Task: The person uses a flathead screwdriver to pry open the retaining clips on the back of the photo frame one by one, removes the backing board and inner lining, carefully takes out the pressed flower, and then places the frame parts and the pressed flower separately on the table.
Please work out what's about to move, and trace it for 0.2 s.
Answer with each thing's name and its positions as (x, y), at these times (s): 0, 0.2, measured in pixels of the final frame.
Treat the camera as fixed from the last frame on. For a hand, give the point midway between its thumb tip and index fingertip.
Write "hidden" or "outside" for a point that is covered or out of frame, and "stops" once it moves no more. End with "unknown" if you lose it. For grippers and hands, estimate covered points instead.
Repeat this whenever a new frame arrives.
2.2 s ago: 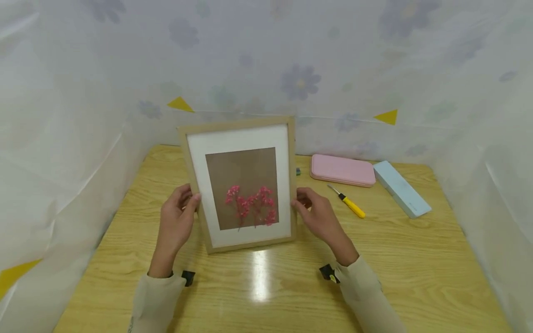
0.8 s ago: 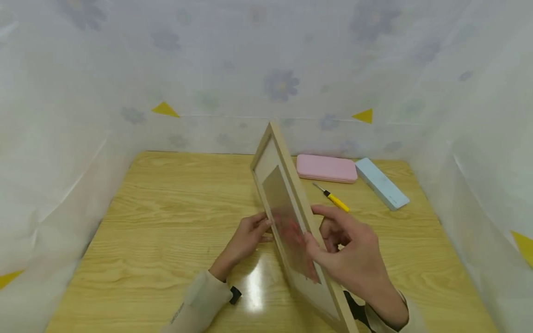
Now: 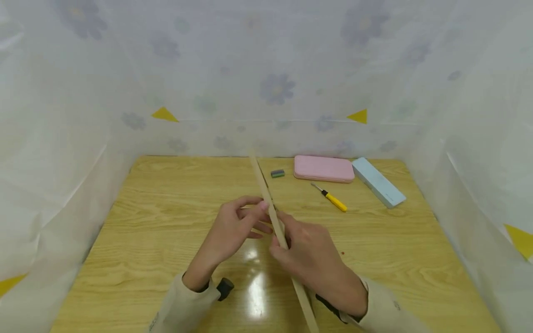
wooden photo frame: (279, 233) (269, 236)

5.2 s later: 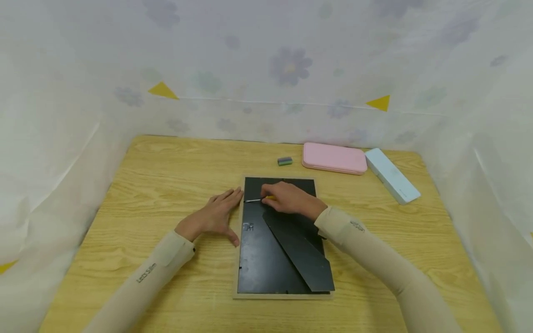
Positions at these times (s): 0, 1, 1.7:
yellow-handled flathead screwdriver: (268, 198) (262, 194) (251, 190)
right hand: (264, 202) (259, 198) (250, 194)

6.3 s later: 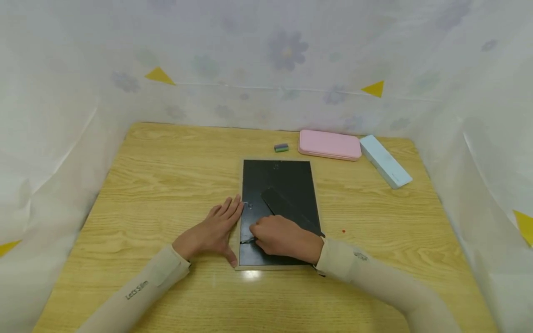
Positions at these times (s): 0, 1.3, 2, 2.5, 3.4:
yellow-handled flathead screwdriver: (260, 236) (239, 236) (229, 233) (229, 233) (273, 213)
left hand: (242, 234) (242, 234) (240, 233) (239, 232) (244, 211)
right hand: (259, 241) (239, 246) (229, 242) (222, 240) (270, 217)

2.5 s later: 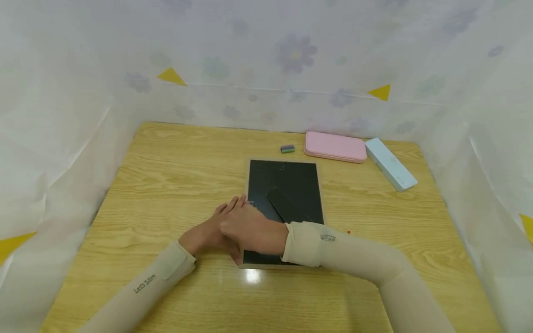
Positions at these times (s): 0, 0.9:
yellow-handled flathead screwdriver: (236, 231) (280, 212)
left hand: (246, 230) (250, 210)
right hand: (229, 238) (276, 216)

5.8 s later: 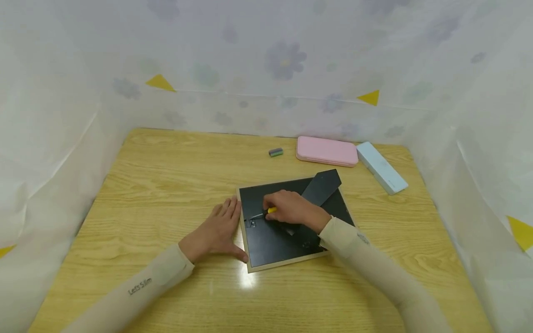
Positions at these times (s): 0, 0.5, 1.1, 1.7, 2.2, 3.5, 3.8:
yellow-handled flathead screwdriver: (269, 212) (267, 210) (266, 209) (256, 208) (248, 208) (262, 201) (274, 196)
right hand: (267, 215) (266, 216) (264, 215) (258, 212) (251, 216) (260, 206) (270, 202)

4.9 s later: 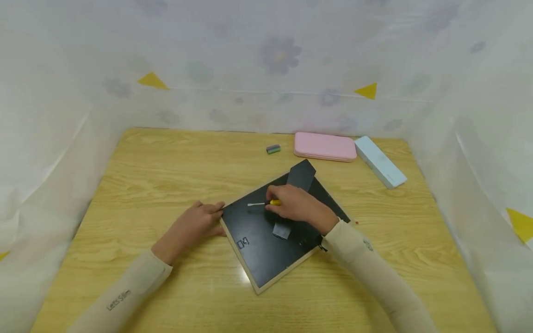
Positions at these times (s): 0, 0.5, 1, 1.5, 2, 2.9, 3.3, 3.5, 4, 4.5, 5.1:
wooden photo frame: (282, 224) (283, 224) (287, 222) (296, 217) stops
yellow-handled flathead screwdriver: (272, 203) (267, 206) (268, 210) (276, 216) (281, 235) (275, 239) (274, 240) (271, 239) (258, 231) (249, 227) (259, 230)
left hand: (226, 225) (228, 248) (239, 256) (256, 260) (254, 247) stops
right hand: (269, 207) (266, 212) (266, 214) (274, 219) (279, 239) (273, 243) (269, 243) (269, 240) (261, 232) (252, 230) (260, 229)

